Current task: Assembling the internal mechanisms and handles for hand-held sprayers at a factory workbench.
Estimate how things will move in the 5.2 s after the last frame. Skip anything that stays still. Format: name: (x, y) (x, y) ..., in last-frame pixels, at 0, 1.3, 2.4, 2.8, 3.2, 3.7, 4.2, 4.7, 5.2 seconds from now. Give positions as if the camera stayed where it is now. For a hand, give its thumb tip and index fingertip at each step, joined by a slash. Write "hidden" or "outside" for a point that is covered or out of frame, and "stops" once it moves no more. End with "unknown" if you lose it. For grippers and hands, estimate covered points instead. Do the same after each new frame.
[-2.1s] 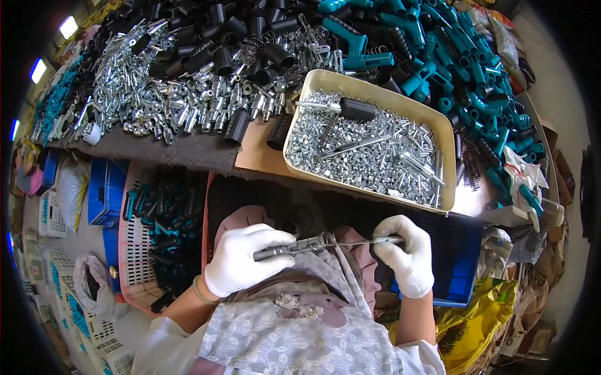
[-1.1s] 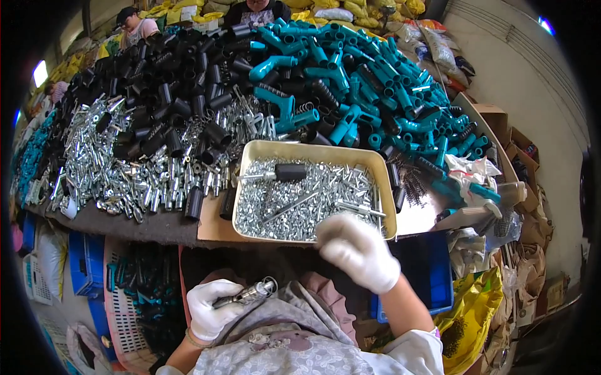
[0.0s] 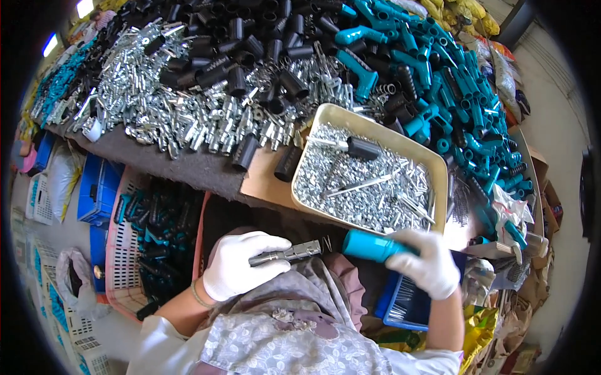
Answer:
steel barrel mechanism: (289, 253) (294, 276) (285, 297) hidden hidden hidden hidden hidden hidden
teal slotted plastic housing: (374, 247) (365, 276) (315, 298) (321, 297) (334, 287) (330, 280) (316, 261) (302, 261) (293, 261)
left hand: (285, 265)/(284, 246) (289, 286)/(291, 272) (298, 315)/(313, 285) (323, 311)/(337, 285) (322, 306)/(335, 277) (318, 299)/(332, 269) (305, 278)/(314, 248) (294, 279)/(298, 250) (286, 279)/(289, 249)
right hand: (387, 263)/(390, 242) (365, 293)/(359, 277) (326, 308)/(319, 282) (337, 292)/(333, 265) (452, 186)/(453, 187) (456, 178)/(460, 180) (444, 181)/(440, 176) (396, 199)/(396, 196) (377, 180)/(378, 179)

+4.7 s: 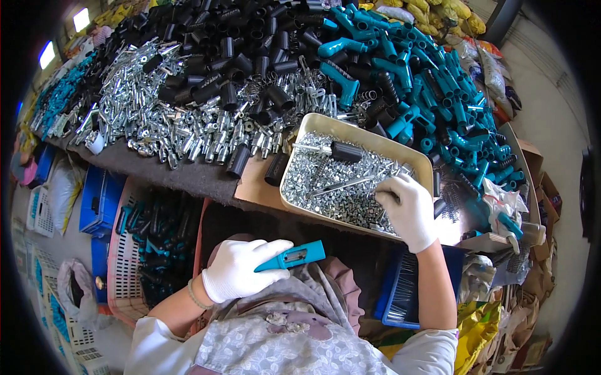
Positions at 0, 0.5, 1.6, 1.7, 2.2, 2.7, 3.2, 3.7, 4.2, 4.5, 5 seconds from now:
teal slotted plastic housing: (293, 257) (285, 256) (303, 264) (296, 268) (292, 274) (295, 266) (306, 267) (311, 266) (301, 268) (302, 271) (294, 273)
left hand: (286, 275)/(289, 246) (279, 275)/(281, 245) (293, 281)/(297, 252) (295, 283)/(299, 255) (296, 285)/(299, 263) (290, 278)/(302, 251) (294, 283)/(299, 254) (292, 281)/(306, 241) (292, 278)/(306, 233) (293, 270)/(313, 236) (299, 289)/(303, 248)
right hand: (381, 195)/(381, 192) (362, 178)/(364, 178) (362, 247)/(362, 239) (323, 272)/(319, 265) (310, 274)/(313, 262) (303, 269)/(310, 255) (362, 201)/(365, 202) (332, 231)/(334, 227) (307, 281)/(304, 251) (310, 279)/(305, 251) (310, 283)/(305, 260)

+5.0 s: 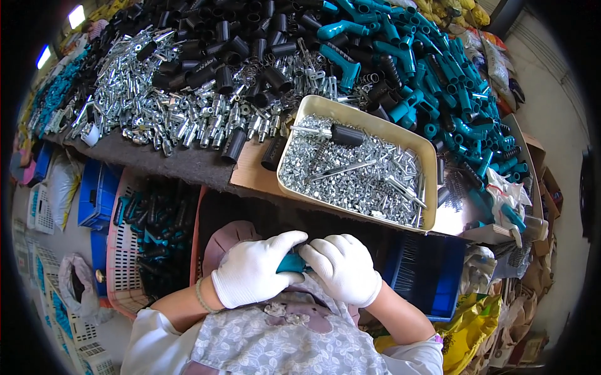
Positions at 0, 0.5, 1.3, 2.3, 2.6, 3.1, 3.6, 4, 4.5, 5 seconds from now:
steel barrel mechanism: hidden hidden (298, 220) (203, 255) (212, 266) hidden hidden hidden hidden hidden
teal slotted plastic housing: (292, 262) (315, 250) (297, 218) (198, 204) (229, 222) (254, 244) (274, 215) (288, 227) (296, 239) (294, 241)
black ribbed grip sleeve: (234, 145) (234, 145) (234, 145) (250, 168) (257, 176) (275, 237) (260, 226) (299, 224) (303, 237) (301, 239)
teal and black pistol handle: (470, 174) (470, 174) (470, 174) (470, 174) (470, 174) (470, 174) hidden hidden hidden (488, 146)
left hand: (298, 279)/(302, 237) (294, 270)/(302, 243) (286, 249)/(287, 217) (187, 217)/(200, 201) (217, 232)/(231, 215) (283, 261)/(275, 220) (270, 244)/(262, 216) (299, 247)/(292, 214) (317, 269)/(304, 224) (309, 266)/(302, 226)
right hand: (309, 273)/(304, 249) (356, 194)/(359, 191) (293, 235)/(312, 227) (236, 151)/(246, 140) (271, 177)/(267, 144) (285, 247)/(280, 217) (325, 143)/(329, 133) (347, 213)/(342, 204) (448, 159)/(449, 143) (483, 156)/(487, 148)

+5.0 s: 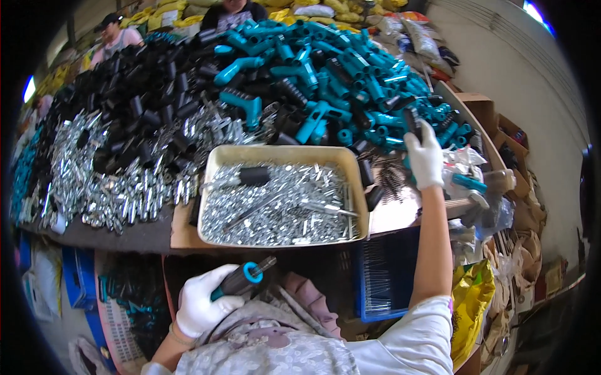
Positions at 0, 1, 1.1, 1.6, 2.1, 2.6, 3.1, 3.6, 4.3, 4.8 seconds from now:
steel barrel mechanism: hidden hidden hidden hidden hidden hidden hidden (216, 266) (213, 283) (211, 286)
teal slotted plastic housing: (231, 284) (204, 308) (195, 327) (202, 334) (189, 316) (204, 308) (218, 299) (233, 289) (232, 299) (235, 294)
black ribbed grip sleeve: (239, 280) (225, 309) (227, 319) (218, 332) (199, 307) (187, 300) (224, 313) (244, 314) (248, 323) hidden
teal and black pistol handle: (413, 126) (291, 267) (289, 272) (286, 313) (247, 287) (226, 276) (268, 300) (265, 326) (272, 331) (306, 293)
short steel nozzle tip: hidden hidden hidden hidden hidden hidden hidden hidden (143, 231) (180, 277)
left hand: (249, 303)/(236, 269) (224, 324)/(228, 299) (220, 325)/(233, 311) (217, 328)/(209, 309) (210, 313)/(207, 303) (209, 307)/(204, 299) (210, 313)/(208, 309) (145, 212)/(140, 209) (144, 233)/(139, 228) (185, 277)/(182, 269)
right hand: (411, 138)/(414, 127) (275, 304)/(249, 300) (274, 310)/(250, 319) (296, 265)/(268, 244) (244, 304)/(232, 288) (237, 322)/(230, 310) (248, 271)/(250, 271) (226, 301)/(226, 287) (224, 311)/(220, 282) (225, 303)/(220, 277)

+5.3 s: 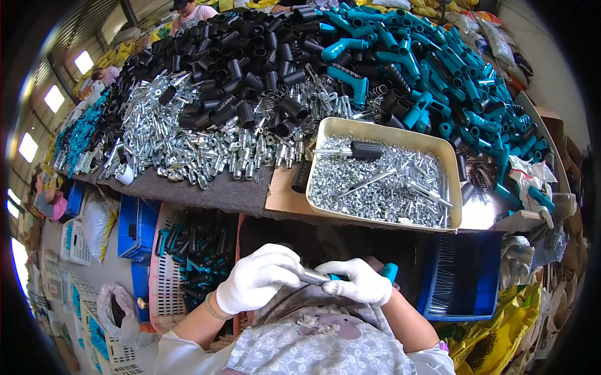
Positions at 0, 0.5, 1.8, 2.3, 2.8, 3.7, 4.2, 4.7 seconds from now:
steel barrel mechanism: (315, 277) (320, 273) (362, 263) hidden hidden hidden hidden hidden
teal and black pistol handle: (386, 273) (405, 274) (271, 291) (315, 270) (316, 268) (320, 259) (302, 252) (279, 242)
short steel nozzle tip: (297, 271) (296, 267) (373, 258) hidden hidden hidden hidden hidden
left hand: (284, 283)/(295, 274) (287, 278)/(294, 260) (281, 297)/(282, 273) (315, 280)/(315, 262) (324, 273)/(320, 258) (327, 262)/(318, 256) (328, 267)/(324, 258) (274, 258)/(270, 242)
right hand: (322, 288)/(316, 274) (323, 287)/(323, 268) (385, 239)/(372, 245) (330, 236)/(334, 232) (378, 291)/(379, 285) unknown

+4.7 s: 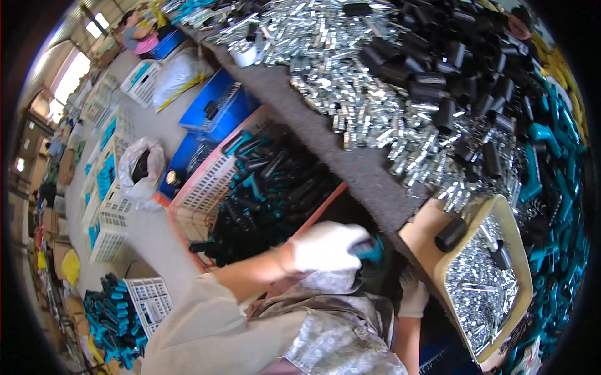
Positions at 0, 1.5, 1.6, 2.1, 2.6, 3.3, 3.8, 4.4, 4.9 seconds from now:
teal and black pistol handle: (369, 251) (255, 203) hidden hidden hidden hidden hidden hidden hidden
steel barrel tube: hidden hidden hidden (450, 247) (458, 198) (422, 223) (433, 234) (424, 306) (422, 309)
slim steel piston rod: hidden hidden hidden hidden (489, 198) (377, 193) (387, 200) (418, 278) (425, 288)
slotted steel sleeve: hidden hidden hidden hidden hidden (512, 129) (498, 243) (430, 324) (421, 325)
left hand: (353, 263)/(359, 241) (244, 218)/(240, 211) (268, 216)/(261, 218) (456, 258)/(466, 250) (459, 199)/(465, 189) (408, 203)/(417, 202) (413, 214)/(422, 203) (441, 334)/(444, 316) (438, 340)/(443, 318)
right hand: (416, 274)/(413, 265) (406, 352)/(394, 328) (465, 344)/(455, 322) (517, 200)/(523, 192) (500, 221)/(503, 210) (503, 159)/(504, 161) (516, 257)/(515, 248) (424, 321)/(414, 306) (415, 319)/(401, 307)

